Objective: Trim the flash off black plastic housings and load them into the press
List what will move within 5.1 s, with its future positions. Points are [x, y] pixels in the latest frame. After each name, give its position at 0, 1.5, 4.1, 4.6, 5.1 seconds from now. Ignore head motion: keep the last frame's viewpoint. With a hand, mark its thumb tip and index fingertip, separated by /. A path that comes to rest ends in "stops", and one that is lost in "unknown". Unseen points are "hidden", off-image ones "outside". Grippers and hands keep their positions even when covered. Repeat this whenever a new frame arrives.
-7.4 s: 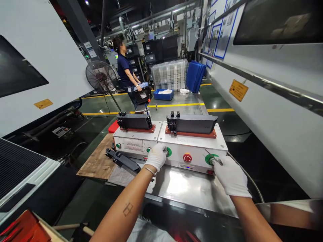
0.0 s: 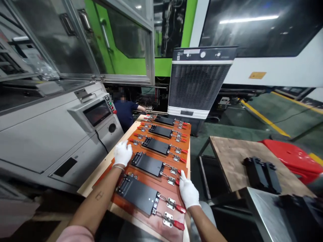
black plastic housing: [138, 195] [138, 195] [140, 195] [114, 238] hidden
thin metal trimming tool: hidden hidden [176, 208] [140, 220] hidden
left hand: [129, 145]/[127, 141] [123, 150]/[124, 145] [135, 190]/[131, 200] unknown
right hand: [182, 179]/[182, 172] [183, 180]/[181, 173] [180, 212]/[175, 209] outside unknown

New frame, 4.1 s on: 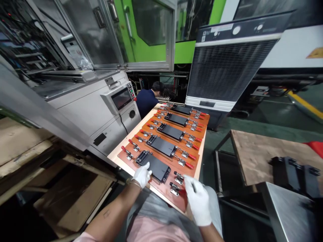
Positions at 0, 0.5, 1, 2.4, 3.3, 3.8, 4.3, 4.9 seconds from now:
black plastic housing: [153, 166] [136, 180] hidden [118, 217] [119, 220] [110, 225] [91, 232] [97, 218]
thin metal trimming tool: [183, 177] [153, 174] hidden [114, 194] [120, 179] [108, 171] [98, 192] [82, 223]
right hand: [186, 180]/[181, 178] [141, 189]/[143, 191] unknown

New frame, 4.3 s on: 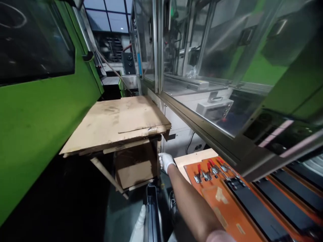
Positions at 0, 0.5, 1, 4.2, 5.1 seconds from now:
black plastic housing: [152, 216] [166, 216] outside [188, 238] [191, 237]
thin metal trimming tool: [196, 205] [183, 227] [198, 194] [209, 189] [215, 203]
left hand: [147, 206]/[152, 219] [159, 186]/[166, 202] [181, 198]/[192, 212] [186, 205]/[195, 219] [188, 204]/[195, 221]
right hand: [159, 149]/[158, 149] [190, 225]/[185, 228] [209, 201]/[208, 211] [212, 196]/[211, 205] [221, 209]/[221, 216]

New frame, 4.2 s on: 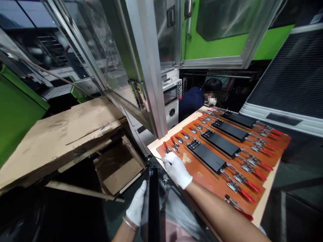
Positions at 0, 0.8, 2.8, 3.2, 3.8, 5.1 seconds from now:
black plastic housing: [153, 204] [154, 202] hidden [165, 207] [149, 186] [146, 181]
thin metal trimming tool: [163, 160] [165, 168] [188, 187] [177, 179] [159, 197] [162, 190]
right hand: [166, 164]/[165, 171] [170, 170]/[170, 175] [193, 194]/[192, 193] [182, 182]/[180, 187] [164, 194]/[160, 200] [166, 196]/[162, 198]

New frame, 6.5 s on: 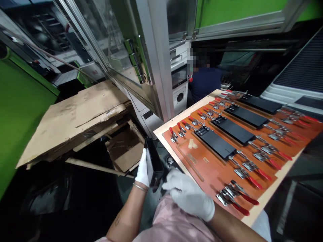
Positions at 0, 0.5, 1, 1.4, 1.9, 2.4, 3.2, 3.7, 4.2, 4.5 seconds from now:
black plastic housing: hidden [149, 166] [149, 163] [150, 166] [155, 168] [161, 177] [142, 182] [134, 181] [137, 182] [130, 188]
thin metal trimming tool: [165, 188] [163, 175] [162, 177] [162, 178] [167, 185] [170, 167] hidden hidden [123, 119] [135, 136]
right hand: [173, 182]/[164, 186] [170, 177]/[163, 179] [169, 178]/[162, 179] [169, 178]/[166, 184] [173, 178]/[169, 186] [177, 170]/[169, 173] [150, 122]/[150, 123] unknown

